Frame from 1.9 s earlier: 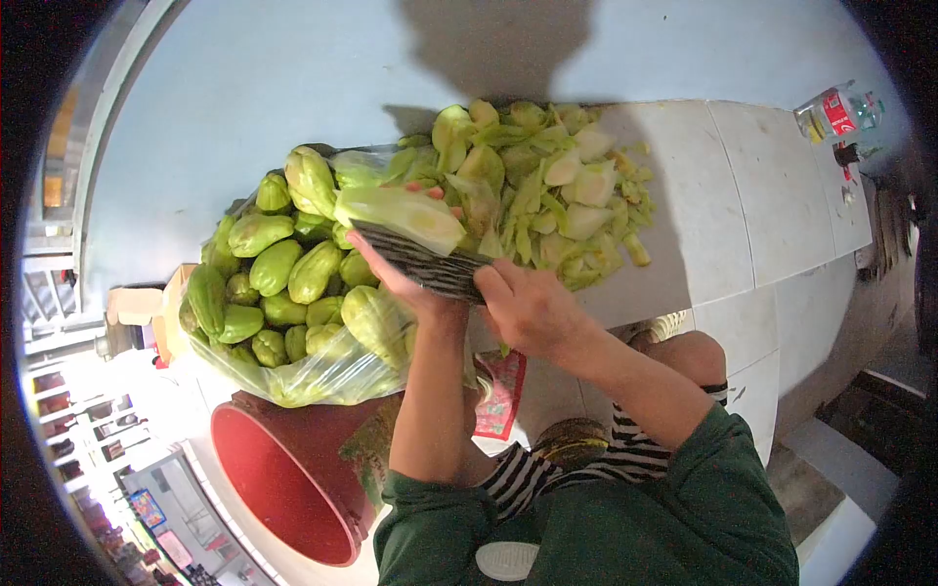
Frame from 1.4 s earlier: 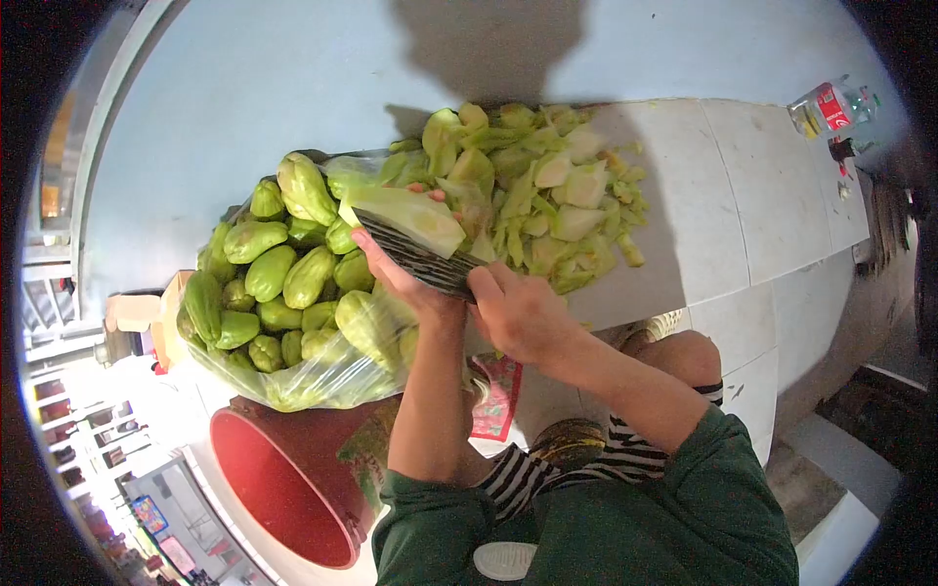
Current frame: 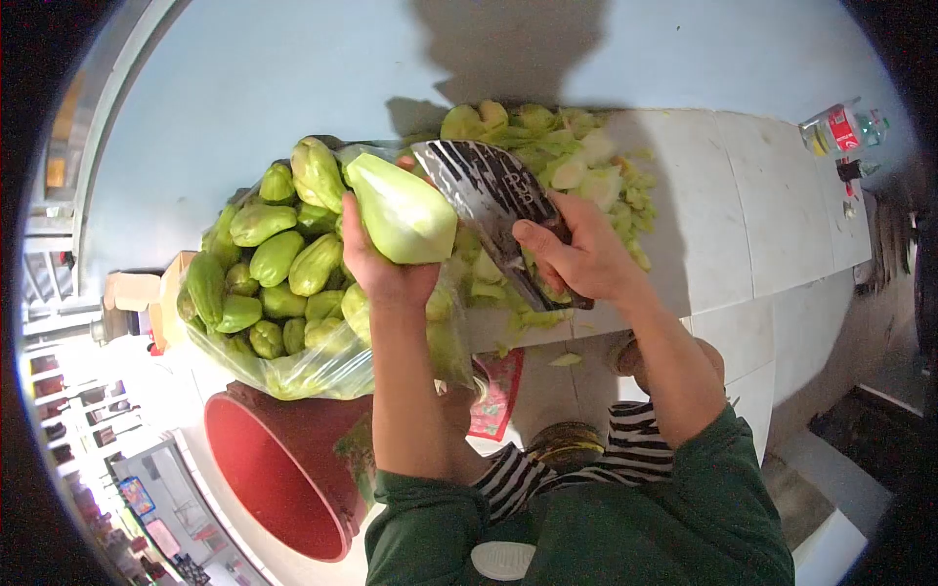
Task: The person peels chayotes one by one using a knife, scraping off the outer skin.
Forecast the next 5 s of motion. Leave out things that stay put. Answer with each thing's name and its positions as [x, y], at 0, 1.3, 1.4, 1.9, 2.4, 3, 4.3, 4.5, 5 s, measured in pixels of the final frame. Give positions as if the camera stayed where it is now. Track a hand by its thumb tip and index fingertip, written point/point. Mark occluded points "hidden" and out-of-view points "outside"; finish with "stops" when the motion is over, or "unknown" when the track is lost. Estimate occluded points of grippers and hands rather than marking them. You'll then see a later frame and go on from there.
pale peeled chayote: [402, 211] [409, 217] [409, 217] [412, 217] [426, 220] [429, 219] [451, 214] stops
left hand: [339, 200]/[391, 162] [350, 199]/[393, 166] [348, 200]/[394, 167] [354, 201]/[399, 169] [365, 200]/[414, 173] [370, 192]/[417, 167] [456, 239]/[456, 186] [448, 234]/[447, 183] [450, 243]/[453, 190]
right hand: [516, 232]/[526, 233] [522, 228]/[540, 244] [524, 228]/[540, 242] [525, 229]/[541, 243] [528, 218]/[551, 249] [526, 220]/[548, 246] [530, 226]/[554, 245] [522, 221]/[543, 245] [515, 227]/[539, 249]

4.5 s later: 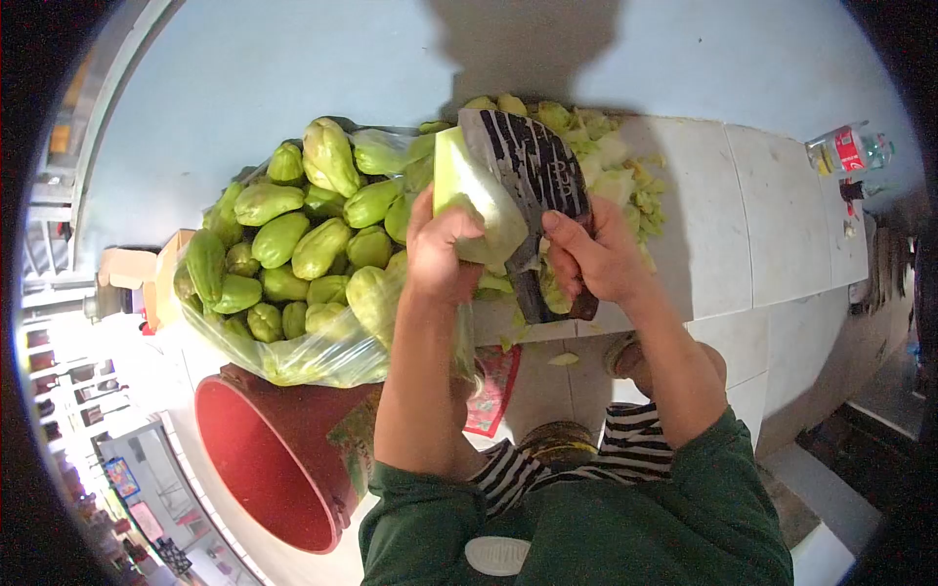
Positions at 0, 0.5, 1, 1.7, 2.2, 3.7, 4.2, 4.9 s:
cleaver with black-striped blade: [531, 185] [522, 189] [523, 191] [515, 196] [531, 186] [495, 207] [526, 172] [457, 252]
pale peeled chayote: [475, 199] [472, 203] [476, 202] [460, 204] [438, 202] [456, 200] [423, 203] [408, 204]
left hand: [471, 221]/[470, 171] [472, 231]/[476, 179] [474, 227]/[482, 179] [479, 177]/[476, 180] [385, 164]/[435, 150] [416, 190]/[444, 148] [352, 183]/[416, 142] [347, 219]/[387, 160]
right hand: [546, 214]/[564, 240] [538, 219]/[559, 243] [539, 222]/[557, 247] [526, 231]/[541, 246] [550, 215]/[562, 238] [530, 251]/[537, 242] [547, 218]/[559, 217] [505, 296]/[512, 277]

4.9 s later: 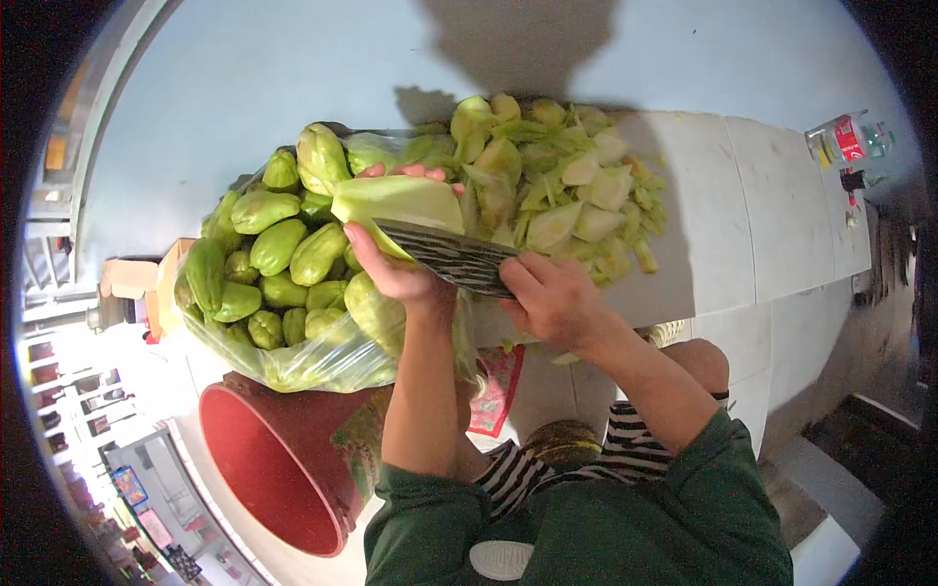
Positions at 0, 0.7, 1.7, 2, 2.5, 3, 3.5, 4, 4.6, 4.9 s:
cleaver with black-striped blade: [451, 256] [458, 237] [498, 217] [507, 198] [506, 203] [539, 158] [557, 154] [611, 121] [646, 130] [681, 134]
pale peeled chayote: [399, 209] [435, 202] [429, 220] [453, 220] [445, 210] [445, 210] [445, 208] [457, 217] [240, 321] [251, 451]
left hand: [338, 228]/[376, 166] [389, 211]/[420, 161] [372, 194]/[445, 153] [407, 189]/[451, 168] [410, 177]/[446, 160] [389, 181]/[433, 155] [395, 182]/[422, 158] [409, 181]/[459, 150] [206, 322]/[225, 288] [234, 434]/[240, 428]
right hand: [501, 299]/[508, 279] [504, 285]/[513, 268] [533, 244]/[550, 252] [533, 234]/[553, 246] [535, 234]/[552, 250] [526, 232]/[556, 216] [524, 235]/[549, 212] [579, 183]/[610, 182] [629, 190]/[655, 189] [656, 190]/[678, 188]

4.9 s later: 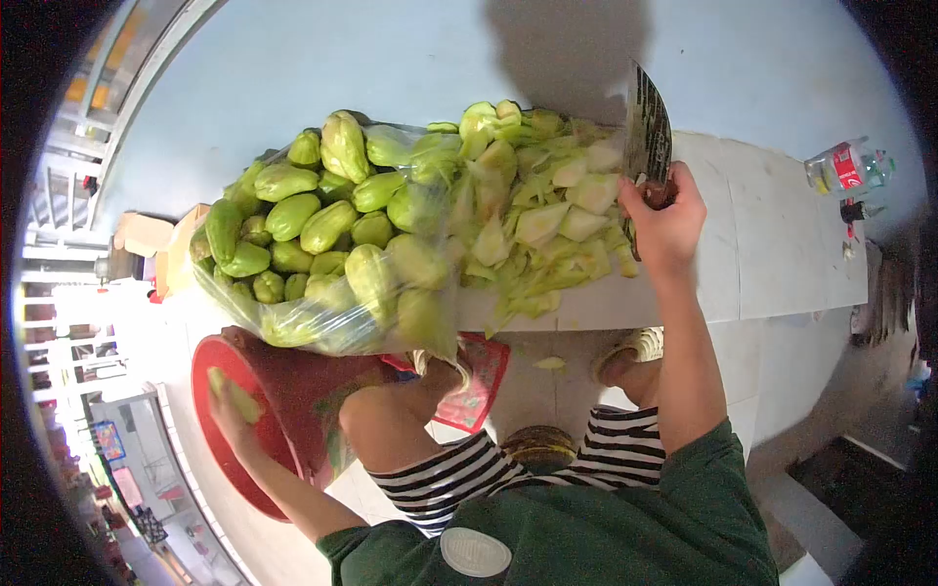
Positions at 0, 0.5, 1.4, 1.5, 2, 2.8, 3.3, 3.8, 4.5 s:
cleaver with black-striped blade: [649, 135] [627, 146] [502, 215] [488, 229] [472, 233] [522, 171] [516, 173] [479, 231] [483, 219]
green chayote: [328, 226] [328, 226] [393, 185] [441, 191] [463, 195] [458, 202] [420, 199] [435, 186] [453, 187]
left hand: [222, 377]/[228, 375] [235, 346]/[228, 334] [409, 209]/[389, 171] [447, 214]/[427, 176] [466, 206]/[453, 177] [474, 226]/[451, 176] [386, 181]/[436, 162] [467, 208]/[441, 156] [475, 227]/[449, 175]
right hand: [625, 183]/[646, 184] [610, 188]/[630, 189] [536, 246]/[542, 209] [523, 265]/[525, 226] [503, 263]/[502, 227] [549, 212]/[544, 177] [540, 213]/[543, 172] [521, 249]/[511, 207] [519, 256]/[502, 214]

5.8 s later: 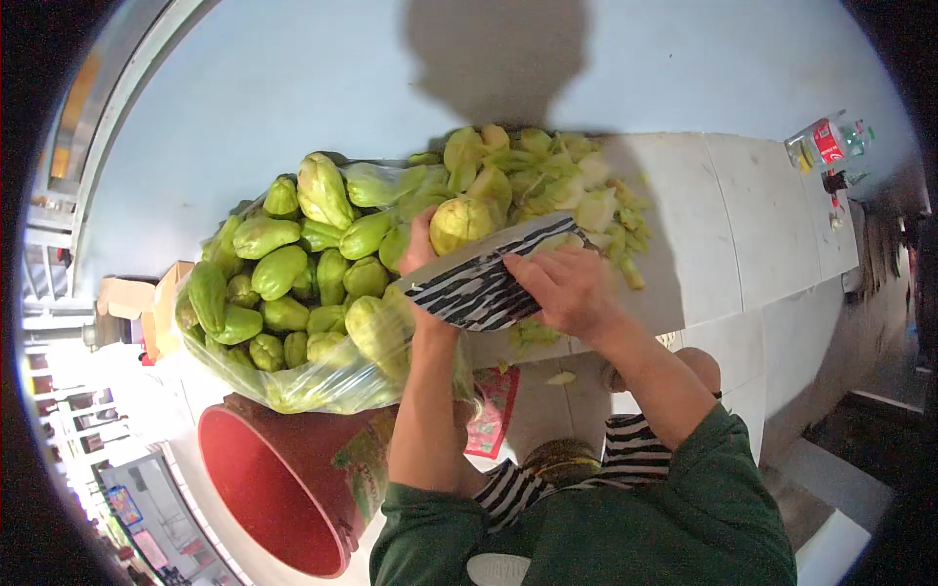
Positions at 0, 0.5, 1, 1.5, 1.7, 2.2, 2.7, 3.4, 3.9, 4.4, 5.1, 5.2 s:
cleaver with black-striped blade: [484, 278] [492, 270] [497, 261] [504, 203] [495, 216] [470, 288] [482, 271] [483, 270] [480, 278] [503, 247] [482, 272] [473, 290]
green chayote: [462, 227] [467, 231] [449, 239] [423, 240] [428, 233] [442, 244] [431, 240] [431, 237] [443, 242] [458, 262] [427, 238] [437, 240]
left hand: [466, 235]/[436, 205] [478, 246]/[442, 213] [473, 258]/[438, 218] [353, 230]/[401, 200] [389, 220]/[432, 205] [394, 233]/[457, 220] [391, 230]/[433, 213] [395, 223]/[430, 204] [410, 228]/[445, 215] [422, 226]/[458, 218] [388, 227]/[427, 213] [396, 227]/[441, 216]
right hand: [523, 295]/[509, 259] [533, 283]/[517, 255] [531, 269]/[521, 241] [543, 239]/[545, 216] [538, 250]/[534, 222] [512, 302]/[493, 272] [523, 296]/[509, 258] [520, 290]/[509, 258] [520, 292]/[514, 271] [537, 280]/[530, 252] [524, 295]/[514, 255] [514, 310]/[501, 273]

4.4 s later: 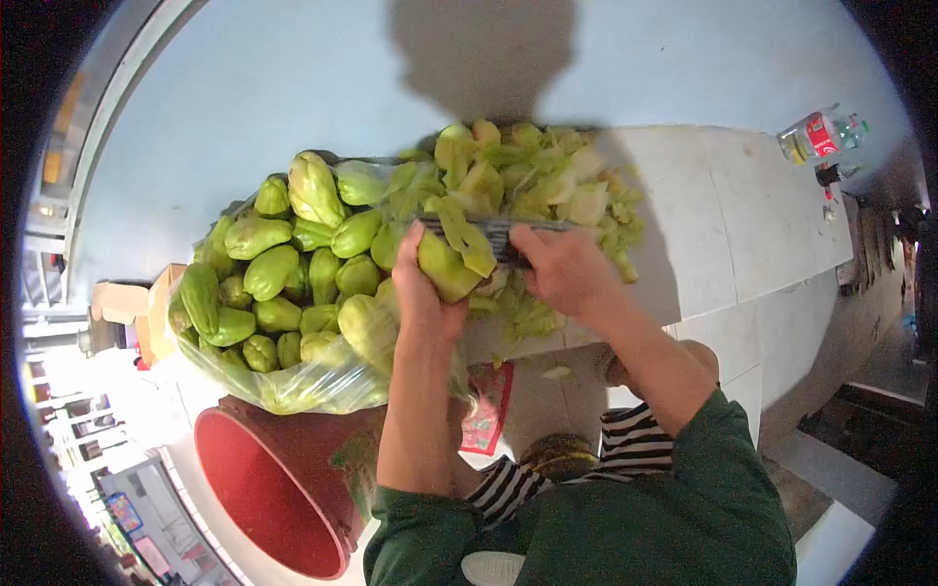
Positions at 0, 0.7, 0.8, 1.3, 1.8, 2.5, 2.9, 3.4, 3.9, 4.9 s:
cleaver with black-striped blade: [495, 242] [475, 267] [465, 286] [480, 266] [486, 258] [489, 212] [479, 267] [490, 257] [481, 265] [477, 270]
green chayote: [450, 258] [419, 234] [429, 236] [424, 232] [415, 242] [434, 249] [414, 235] [414, 238] [435, 241] [430, 231]
left hand: [413, 223]/[450, 214] [379, 224]/[418, 209] [387, 223]/[432, 212] [380, 224]/[419, 205] [377, 228]/[414, 206] [397, 232]/[438, 213] [373, 225]/[411, 205] [378, 227]/[411, 204] [400, 231]/[432, 212] [392, 223]/[429, 206]
right hand: [530, 274]/[523, 247] [517, 290]/[507, 250] [508, 305]/[493, 268] [521, 287]/[512, 252] [526, 289]/[513, 246] [534, 245]/[537, 222] [517, 292]/[507, 253] [527, 291]/[517, 243] [531, 292]/[514, 249] [514, 290]/[506, 250]

